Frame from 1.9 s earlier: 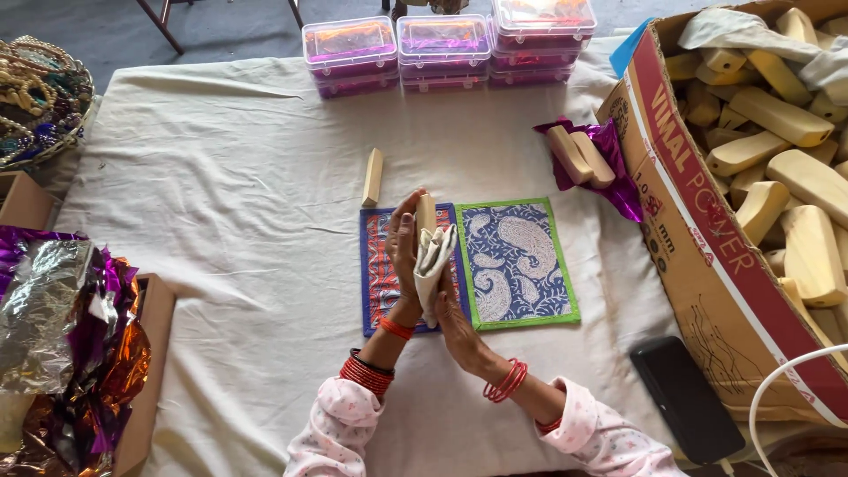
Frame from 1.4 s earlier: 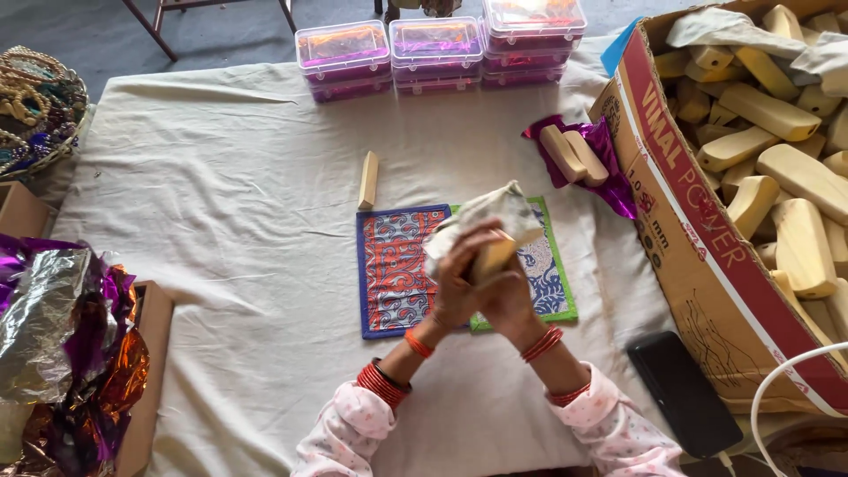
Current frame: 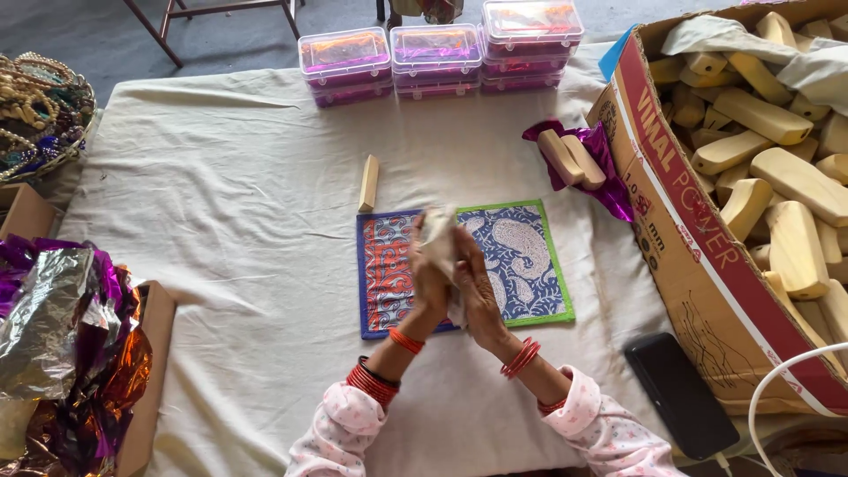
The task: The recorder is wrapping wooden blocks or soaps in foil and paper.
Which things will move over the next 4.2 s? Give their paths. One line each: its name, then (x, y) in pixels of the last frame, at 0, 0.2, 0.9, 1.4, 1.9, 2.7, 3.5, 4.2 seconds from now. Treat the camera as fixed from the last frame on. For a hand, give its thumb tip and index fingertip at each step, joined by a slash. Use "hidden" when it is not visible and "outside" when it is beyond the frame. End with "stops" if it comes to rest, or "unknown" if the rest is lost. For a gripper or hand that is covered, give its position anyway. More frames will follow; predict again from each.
folded white cloth: (441, 245) (484, 226) (488, 222) (508, 221) (464, 239) (458, 238) (448, 272) (494, 236)
pale wooden block: (471, 258) (481, 259) (487, 271) (500, 280) (457, 264) hidden (450, 239) (482, 266)
left hand: (438, 238)/(433, 210) (474, 254)/(472, 224) (471, 257)/(475, 224) (474, 265)/(488, 232) (434, 249)/(449, 217) (427, 256)/(448, 221) (421, 251)/(441, 212) (451, 267)/(467, 224)
right hand: (466, 264)/(458, 234) (494, 238)/(493, 207) (502, 238)/(495, 217) (514, 240)/(514, 214) (460, 245)/(469, 213) (511, 227)/(507, 205) (457, 290)/(460, 250) (492, 271)/(499, 230)

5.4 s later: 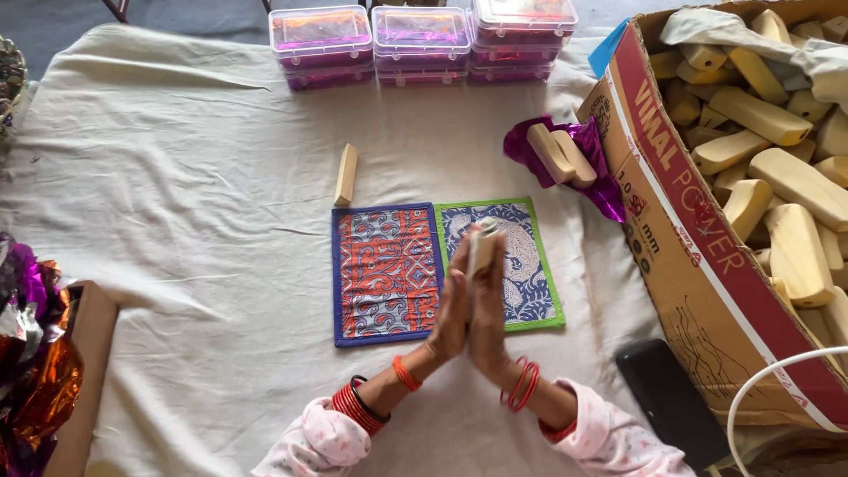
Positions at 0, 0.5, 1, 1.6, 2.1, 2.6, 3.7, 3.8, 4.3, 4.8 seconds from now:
folded white cloth: (484, 252) (442, 295) (442, 298) (440, 302) (483, 262) (493, 251) (483, 243) (507, 242) (483, 248) (460, 289)
pale wooden block: (474, 262) (442, 237) (439, 242) (434, 240) (471, 278) (491, 302) (479, 259) (499, 284) (477, 267) (447, 250)
left hand: (449, 269)/(465, 227) (420, 251)/(439, 211) (419, 257)/(434, 218) (416, 250)/(425, 210) (457, 270)/(467, 235) (479, 297)/(483, 255) (476, 270)/(471, 235) (501, 288)/(496, 247) (471, 282)/(476, 241) (448, 256)/(439, 221)
right hand: (481, 273)/(498, 237) (455, 301)/(461, 255) (476, 282)/(477, 244) (466, 309)/(462, 262) (498, 276)/(487, 242) (507, 256)/(512, 220) (492, 265)/(476, 244) (525, 249)/(493, 239) (503, 264)/(490, 234) (472, 288)/(468, 250)

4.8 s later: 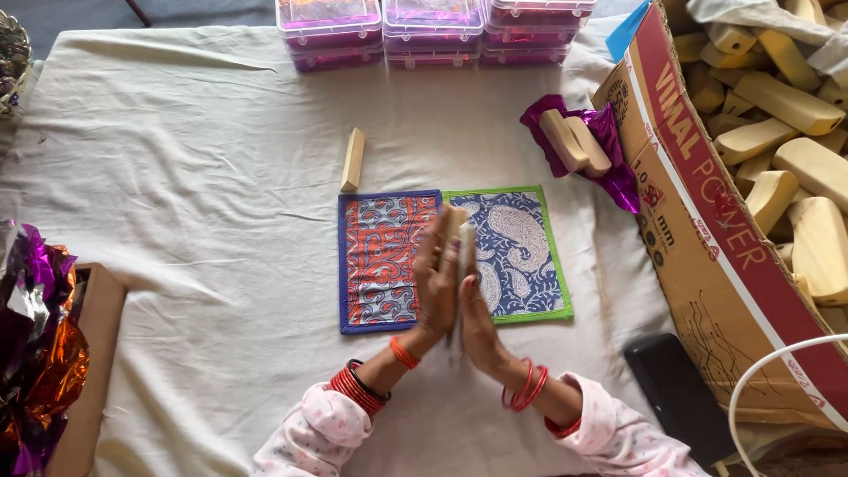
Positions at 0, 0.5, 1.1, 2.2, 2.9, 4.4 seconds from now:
folded white cloth: (464, 278) (450, 303) (448, 284) (484, 238) (479, 267) (456, 291)
left hand: (453, 245)/(444, 209) (445, 232)/(438, 201) (428, 255)/(428, 207) (464, 275)/(469, 224) (458, 266)/(472, 220) (454, 241)/(441, 208)
right hand: (477, 277)/(473, 239) (479, 286)/(469, 252) (469, 287)/(467, 241) (486, 255)/(502, 217) (486, 265)/(495, 230) (480, 284)/(477, 239)

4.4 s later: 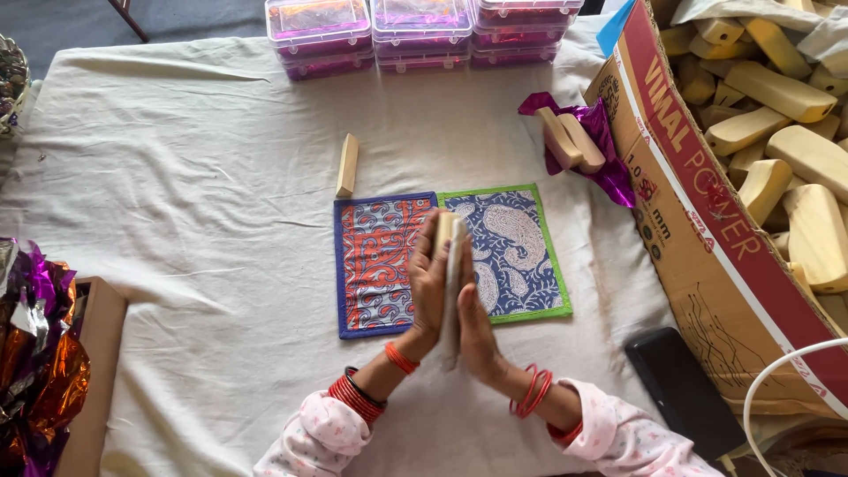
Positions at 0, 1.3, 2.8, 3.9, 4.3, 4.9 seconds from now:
folded white cloth: (453, 291) (447, 297) (497, 224) (474, 255) (451, 301) (460, 283)
pale wooden block: (444, 238) (432, 232) (492, 296) (462, 265) (439, 239) (448, 241)
left hand: (449, 242)/(436, 210) (435, 239)/(416, 202) (477, 286)/(488, 238) (434, 250)/(457, 216) (451, 239)/(435, 205) (447, 238)/(435, 206)
right hand: (475, 284)/(472, 240) (465, 297)/(463, 252) (497, 240)/(524, 196) (480, 275)/(479, 241) (476, 292)/(462, 259) (481, 285)/(465, 251)

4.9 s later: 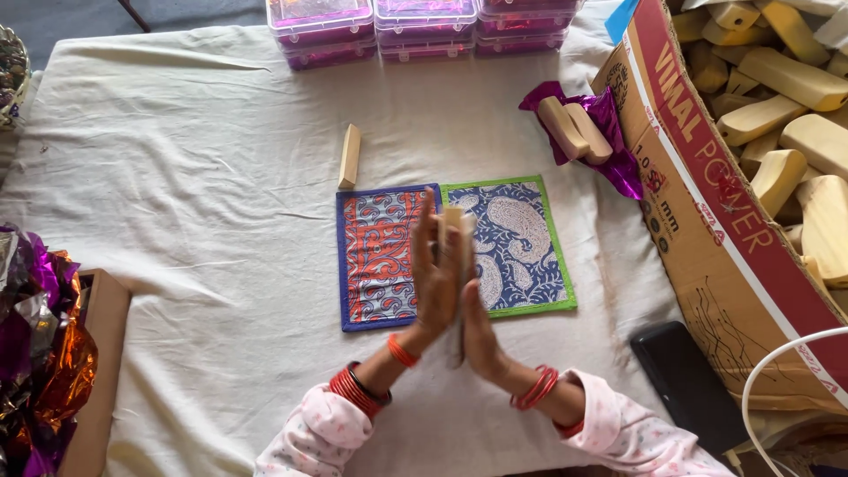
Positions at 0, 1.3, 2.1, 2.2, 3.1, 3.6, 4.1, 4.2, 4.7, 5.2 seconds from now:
folded white cloth: (462, 278) (476, 271) (448, 291) (468, 272) (493, 225) (491, 238) (513, 227) (524, 232) (518, 237) (518, 238)
pale wooden block: (450, 236) (459, 244) (433, 222) (462, 232) (499, 277) (485, 261) (419, 266) (406, 267) (348, 272) (348, 272)
pale wooden block: (348, 156) (348, 156) (348, 156) (348, 156) (348, 156) (348, 156) (348, 156) (348, 156) (348, 156) (373, 143)
left hand: (450, 233)/(438, 201) (456, 243)/(441, 204) (433, 231)/(423, 193) (459, 246)/(447, 204) (496, 294)/(487, 231) (484, 272)/(477, 219) (455, 290)/(453, 229) (407, 275)/(393, 218) (378, 189)/(355, 172) (374, 153)/(356, 123)
right hand: (484, 280)/(468, 245) (496, 276)/(489, 232) (463, 292)/(463, 242) (478, 275)/(477, 229) (520, 241)/(518, 198) (498, 261)/(504, 215) (538, 208)/(524, 190) stops

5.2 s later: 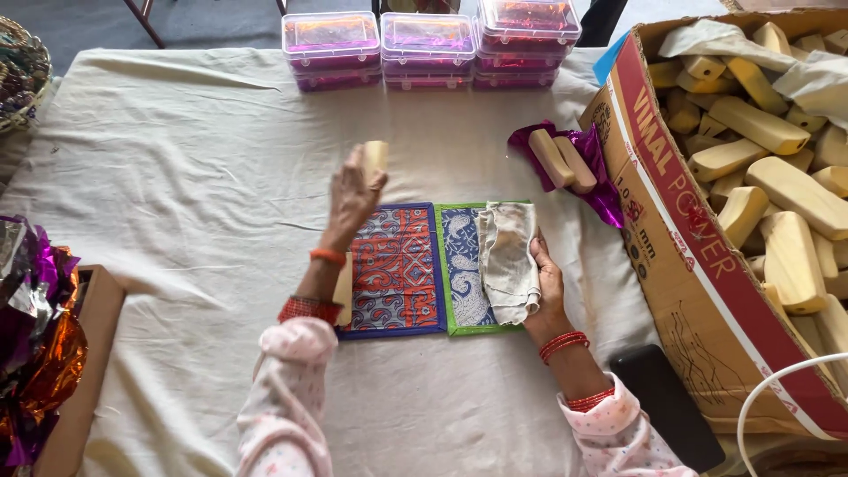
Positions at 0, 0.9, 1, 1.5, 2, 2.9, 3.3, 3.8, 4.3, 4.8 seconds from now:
folded white cloth: (510, 262) (436, 231) (428, 247) (473, 236) (482, 233) (456, 258) (493, 231) (442, 255) (425, 274) (461, 259)
pale wooden block: (375, 164) hidden hidden hidden (472, 291) (443, 235) (484, 263) (456, 244) (426, 223) (447, 250)
left hand: (375, 172)/(359, 143) (438, 254)/(436, 228) (429, 244)/(421, 214) (461, 259)/(462, 230) (464, 267)/(468, 239) (440, 240)/(445, 214) (466, 256)/(472, 244) (437, 255)/(433, 220) (432, 243)/(421, 210) (452, 258)/(452, 226)
right hand: (534, 239)/(521, 218) (452, 245)/(456, 204) (445, 262)/(450, 220) (487, 240)/(493, 207) (499, 231)/(500, 199) (477, 262)/(463, 244) (506, 250)/(490, 226) (467, 282)/(465, 231) (453, 291)/(452, 247) (480, 274)/(468, 250)

